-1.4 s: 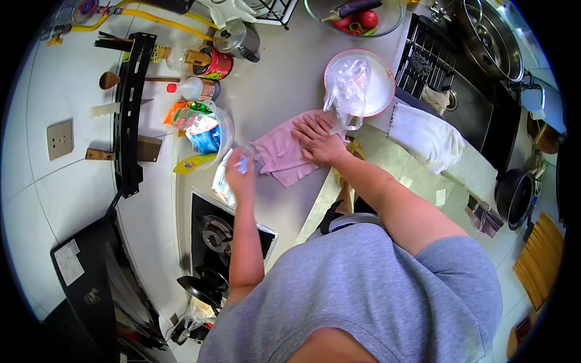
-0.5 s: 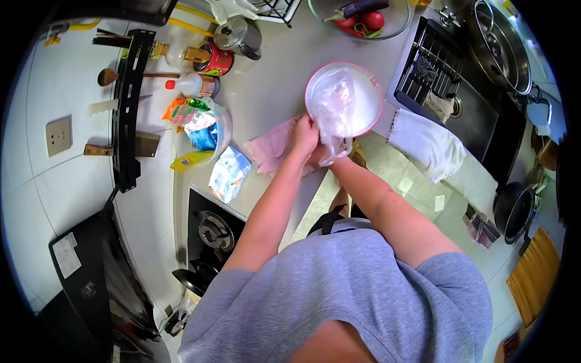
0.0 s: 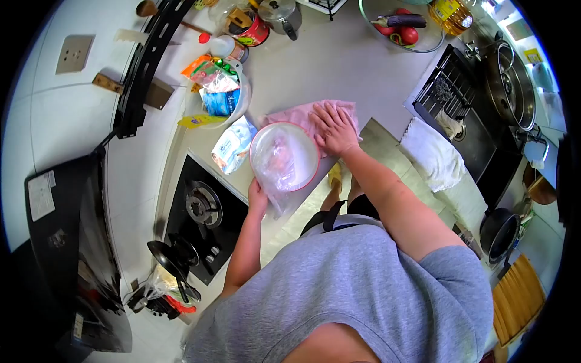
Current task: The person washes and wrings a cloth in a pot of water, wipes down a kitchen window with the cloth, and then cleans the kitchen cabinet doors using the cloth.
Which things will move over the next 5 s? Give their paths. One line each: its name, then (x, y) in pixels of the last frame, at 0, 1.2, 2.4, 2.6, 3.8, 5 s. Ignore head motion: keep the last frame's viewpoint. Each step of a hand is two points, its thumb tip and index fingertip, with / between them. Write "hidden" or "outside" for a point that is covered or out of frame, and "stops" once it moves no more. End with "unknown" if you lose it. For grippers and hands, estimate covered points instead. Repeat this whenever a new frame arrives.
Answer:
pink cloth: (313, 121) (329, 95) (338, 85) (334, 60) (330, 120) (407, 77)
red-rimmed white dish with plastic bag: (284, 157) (264, 175) stops
left hand: (270, 183)/(268, 173) (259, 198)/(257, 191) (353, 73)/(325, 55) (349, 46)/(329, 29) (344, 125)/(348, 102) (395, 35)/(397, 50)
right hand: (319, 135)/(313, 113) (339, 99)/(341, 78) (450, 140)/(456, 140) stops

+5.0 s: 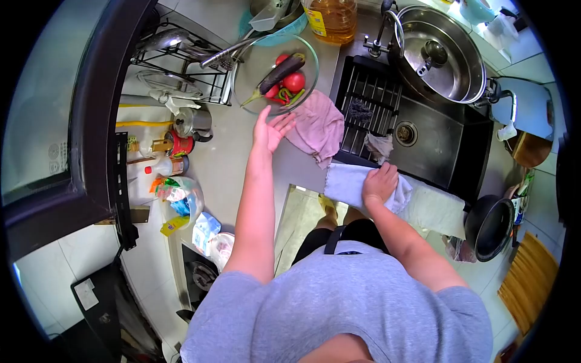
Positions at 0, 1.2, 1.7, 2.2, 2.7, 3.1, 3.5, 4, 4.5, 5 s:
pink cloth: (318, 125) (318, 125) (318, 125) (318, 125) (312, 122) (276, 77) (296, 79) (284, 148) (328, 85) (295, 145)
glass bowl of vegetables: (276, 75) (236, 150) (215, 185) (209, 180) stops
left hand: (266, 107)/(283, 112) (233, 194)/(231, 179) (218, 223)/(217, 209) (224, 231)/(219, 224) (333, 117)/(306, 96) (279, 64)/(263, 53) (301, 65)/(288, 50) (293, 138)/(278, 118) (344, 78)/(346, 58) (306, 153)/(307, 132)

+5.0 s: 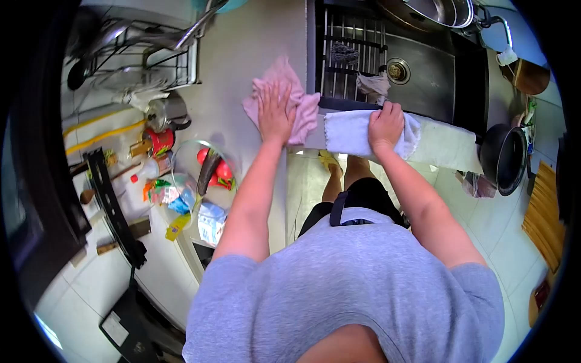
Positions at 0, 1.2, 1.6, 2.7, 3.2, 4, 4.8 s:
pink cloth: (281, 104) (368, 131) (390, 133) stops
red-rimmed white dish with plastic bag: (246, 233) (246, 233) (246, 233) (246, 233) (246, 233) (246, 233) (250, 211)
glass bowl of vegetables: (204, 171) (206, 177) (207, 172) (246, 53) (245, 43) stops
left hand: (295, 109)/(291, 85) (228, 199)/(231, 192) (234, 197)/(236, 187) (256, 94)/(256, 88) (250, 80)/(255, 77) (232, 282)/(228, 281) (257, 230)/(252, 227)
right hand: (379, 110)/(385, 107) (368, 120)/(358, 123) (388, 127)/(384, 125) (392, 124)/(386, 124) (391, 124)/(384, 125) (388, 127)/(374, 121) (388, 126)/(382, 124)

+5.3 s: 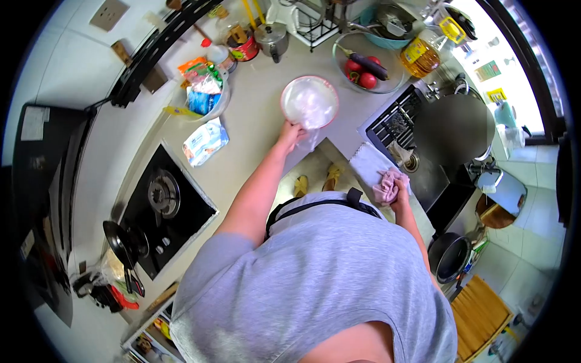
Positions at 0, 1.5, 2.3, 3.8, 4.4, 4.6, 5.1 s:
pink cloth: (389, 187) (398, 204) (374, 279) (449, 253) (449, 254) (446, 257) (449, 260)
red-rimmed white dish with plastic bag: (310, 103) (318, 99) (319, 100) (434, 182) stops
blue and white wipes pack: (206, 142) (265, 85) (270, 82) stops
left hand: (302, 121)/(302, 119) (263, 84)/(243, 69) (317, 109)/(321, 108) (451, 258)/(460, 251) (454, 251)/(449, 254) (453, 252)/(450, 253) (453, 257)/(450, 254)
right hand: (395, 179)/(390, 176) (412, 202)/(404, 195) (384, 281)/(383, 273) (440, 254)/(453, 250) (449, 259)/(450, 261) (452, 256)/(450, 257) (456, 267)/(453, 265)

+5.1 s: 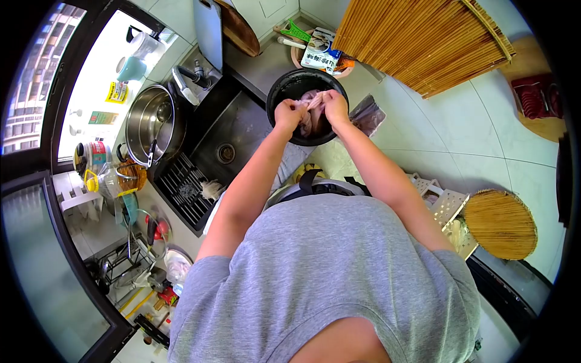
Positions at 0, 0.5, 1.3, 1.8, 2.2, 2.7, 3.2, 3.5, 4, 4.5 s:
pink cloth: (310, 111) (309, 108) (309, 114) (317, 102) (318, 104) (311, 102) (311, 111) (305, 111) (303, 101) (290, 91)
left hand: (305, 104)/(302, 109) (279, 104)/(274, 98) (302, 109)/(290, 104) (325, 103)/(320, 108) (320, 100)/(316, 107) (305, 111)/(294, 106) (310, 108)/(310, 104) (292, 98)/(292, 99) (271, 96)/(265, 90) (285, 78)/(282, 72)
right hand: (321, 93)/(320, 97) (336, 92)/(339, 91) (310, 108)/(313, 101) (324, 84)/(304, 95) (315, 98)/(305, 103) (312, 106)/(314, 100) (304, 101)/(306, 102) (316, 99)/(314, 100) (342, 95)/(340, 93) (298, 114)/(295, 100)

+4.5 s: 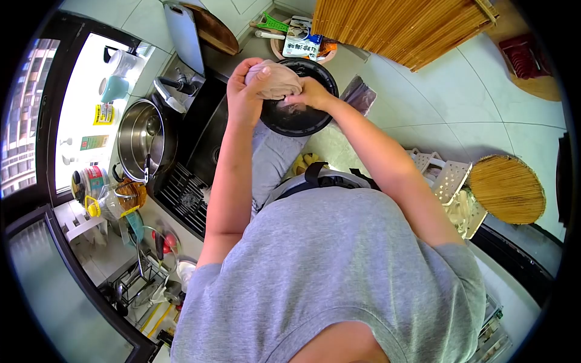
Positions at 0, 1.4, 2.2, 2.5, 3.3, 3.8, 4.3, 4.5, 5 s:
pink cloth: (275, 83) (297, 87) (300, 86) (297, 97) (300, 91) (301, 89) (301, 93) (302, 92) (300, 101)
left hand: (267, 70)/(263, 64) (285, 85)/(286, 63) (309, 87)/(302, 91) (277, 86)/(274, 91) (300, 104)/(291, 93) (320, 98)/(311, 92) (288, 88)/(276, 82) (296, 102)/(283, 83) (302, 104)/(292, 97)
right hand: (287, 105)/(281, 92) (300, 78)/(292, 76) (304, 78)/(295, 81) (307, 77)/(302, 84) (310, 81)/(297, 89) (304, 79)/(295, 81) (306, 83)/(306, 84) (303, 93)/(312, 79) (300, 79)/(291, 89)

